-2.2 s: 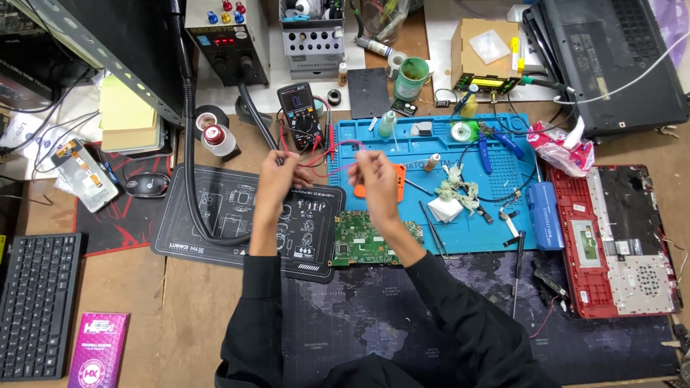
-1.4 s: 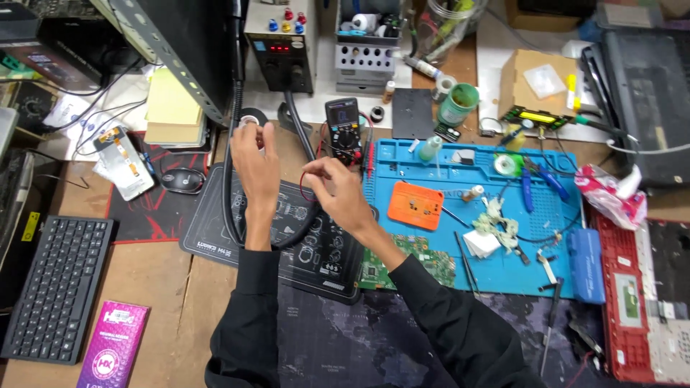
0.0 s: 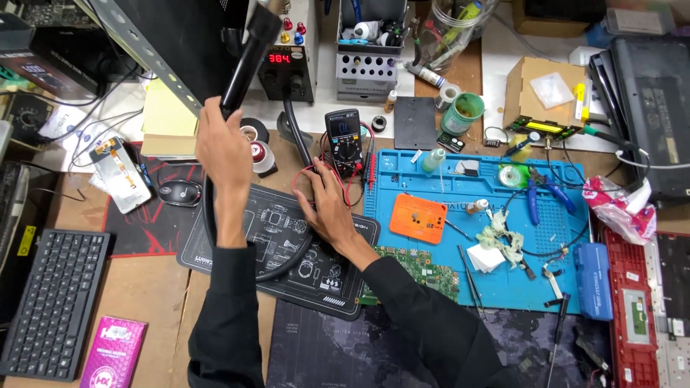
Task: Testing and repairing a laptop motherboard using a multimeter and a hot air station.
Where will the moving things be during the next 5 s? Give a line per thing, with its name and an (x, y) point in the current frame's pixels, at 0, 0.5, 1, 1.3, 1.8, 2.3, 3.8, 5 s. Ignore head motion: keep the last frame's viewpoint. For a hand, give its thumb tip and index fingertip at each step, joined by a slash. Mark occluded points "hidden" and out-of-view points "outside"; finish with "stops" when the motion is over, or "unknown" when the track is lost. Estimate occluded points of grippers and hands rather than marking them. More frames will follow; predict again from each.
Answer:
black hot air gun with hose: (245, 70) (198, 126) (314, 224) (350, 241) (370, 264) (373, 267) (379, 250) (385, 249)
metal tweezers: (471, 280) (471, 280) (471, 280) (471, 280) (471, 280) (471, 280) (428, 266) (432, 264)
red and black multimeter leads: (318, 185) (326, 199) (345, 216) stops
left hand: (233, 107)/(225, 101) (159, 160)/(143, 147) (245, 217)/(269, 206) (314, 234)/(341, 227) (378, 266)/(374, 249) (365, 247)/(367, 245) (400, 234)/(389, 253) (408, 234)/(396, 254)
right hand: (296, 193)/(303, 172) (349, 184)/(341, 167) (362, 241)/(360, 213) (371, 256)/(372, 234) (367, 273)/(370, 249) (478, 281)/(484, 274) (422, 269)/(421, 261) (419, 268)/(421, 259)

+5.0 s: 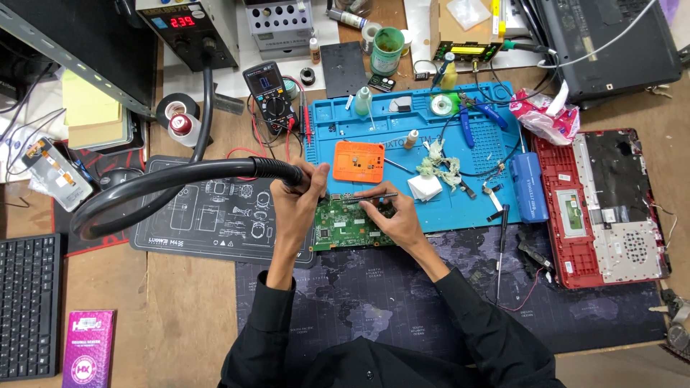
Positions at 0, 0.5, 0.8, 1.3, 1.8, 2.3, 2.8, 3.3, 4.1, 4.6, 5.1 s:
left hand: (327, 165)/(320, 187) (329, 168)/(323, 192) (331, 169)/(324, 193) (338, 175)/(328, 198) (341, 172)/(330, 198) (344, 170)/(331, 193) (344, 170)/(331, 193) (343, 170)/(331, 193) (345, 170)/(332, 192) (341, 170)/(330, 194) (325, 167)/(318, 191)

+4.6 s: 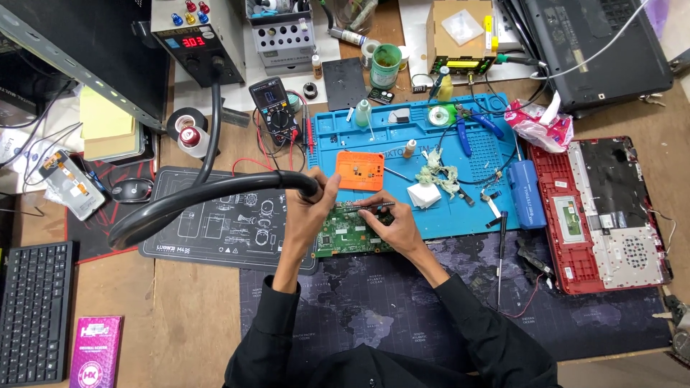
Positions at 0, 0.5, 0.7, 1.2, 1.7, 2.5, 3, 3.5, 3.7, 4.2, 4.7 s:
black hot air gun with hose: (313, 191) (298, 190) (299, 191) (299, 189) (277, 195) (261, 193) (253, 192) (253, 192) (255, 193) (285, 197) (289, 197)
metal tweezers: (369, 206) (368, 206) (367, 206) (367, 206) (366, 207) (383, 176) (374, 178) (374, 179) (375, 179) (369, 203) (368, 205)
left hand: (341, 177)/(331, 200) (326, 174)/(319, 197) (325, 172)/(320, 196) (324, 171)/(317, 195) (300, 172)/(295, 197) (256, 167)/(258, 187) (247, 166)/(251, 185) (249, 166)/(252, 186) (250, 167)/(253, 186) (287, 170)/(287, 191) (303, 174)/(299, 195)
right hand: (356, 212)/(357, 205) (357, 211)/(357, 204) (356, 212)/(355, 204) (357, 211)/(355, 205) (357, 211)/(355, 205) (372, 181)/(373, 176) (364, 180)/(365, 178) (363, 184)/(365, 180) (365, 185)/(366, 181) (357, 210)/(357, 203) (356, 212)/(356, 204)

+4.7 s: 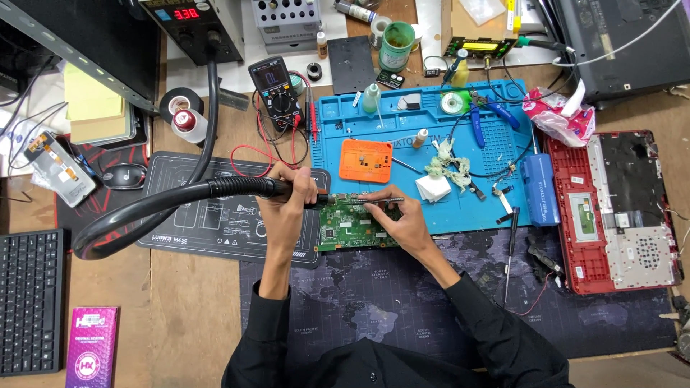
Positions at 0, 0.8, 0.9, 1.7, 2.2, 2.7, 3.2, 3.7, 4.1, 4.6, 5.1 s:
black hot air gun with hose: (293, 193) (297, 194) (298, 194) (299, 194) (273, 194) (270, 195) (271, 195) (290, 192) (295, 192) (293, 193) (266, 192)
metal tweezers: (376, 200) (373, 201) (373, 200) (375, 199) (390, 169) (384, 172) (384, 172) (377, 202) stops
left hand: (309, 168)/(304, 191) (315, 169)/(308, 193) (316, 169)/(309, 192) (316, 169)/(311, 193) (278, 163)/(278, 187) (275, 166)/(275, 189) (278, 166)/(277, 190) (299, 164)/(294, 189) (309, 166)/(304, 188) (307, 168)/(302, 191) (271, 162)/(271, 187)
right hand: (362, 206)/(363, 199) (361, 207)/(362, 200) (362, 207)/(362, 201) (364, 207)/(366, 201) (379, 173)/(379, 169) (374, 176)/(375, 171) (375, 175)/(375, 171) (362, 209)/(363, 200) (363, 205)/(362, 198) stops

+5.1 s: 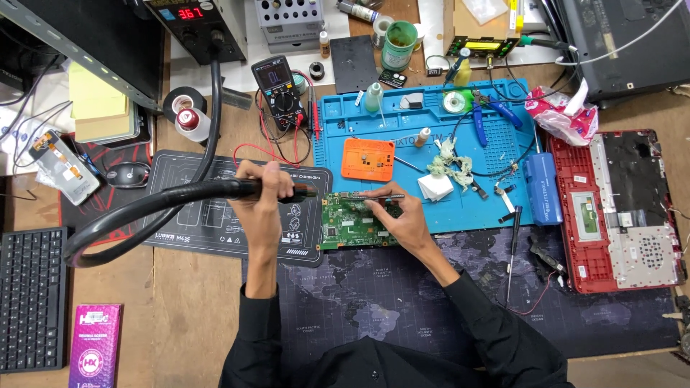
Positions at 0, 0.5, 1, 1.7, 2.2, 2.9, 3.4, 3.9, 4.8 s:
black hot air gun with hose: (270, 190) (240, 199) (225, 195) (234, 186) (238, 187) (244, 188) (289, 192) (288, 193) (297, 194)
metal tweezers: (376, 197) (395, 169) (388, 170) (386, 169) (386, 169) (393, 168) (376, 193) stops
left hand: (274, 160)/(275, 185) (236, 169)/(237, 192) (208, 167)/(212, 190) (209, 164)/(218, 182) (217, 166)/(224, 183) (229, 165)/(234, 184) (296, 167)/(293, 190) (294, 165)/(291, 189) (310, 171)/(304, 192)
right hand: (367, 201)/(365, 197) (384, 174)/(387, 170) (378, 173)/(379, 170) (377, 173)/(379, 170) (377, 173)/(378, 170) (382, 171)/(383, 168) (365, 199)/(364, 192) stops

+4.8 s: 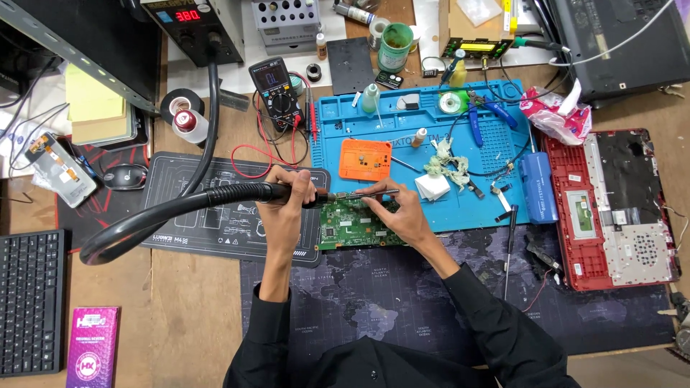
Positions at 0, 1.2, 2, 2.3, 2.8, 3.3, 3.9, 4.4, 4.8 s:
black hot air gun with hose: (295, 194) (299, 196) (296, 193) (259, 190) (258, 192) (258, 193) (259, 194) (262, 192) (289, 192)
metal tweezers: (371, 193) (370, 194) (374, 191) (390, 170) (383, 168) (381, 169) (381, 169) (385, 169) (371, 189)
left hand: (308, 171)/(302, 193) (316, 173)/(309, 194) (308, 171)/(303, 192) (248, 163)/(253, 184) (248, 166)/(253, 187) (249, 168)/(251, 187) (251, 166)/(254, 187) (256, 164)/(257, 186) (299, 164)/(294, 186)
right hand: (360, 199)/(360, 193) (361, 198)/(360, 193) (362, 197)/(363, 192) (378, 176)/(380, 171) (374, 171)/(375, 167) (372, 172)/(374, 169) (373, 172)/(373, 169) (374, 173)/(375, 169) (360, 195)/(359, 189)

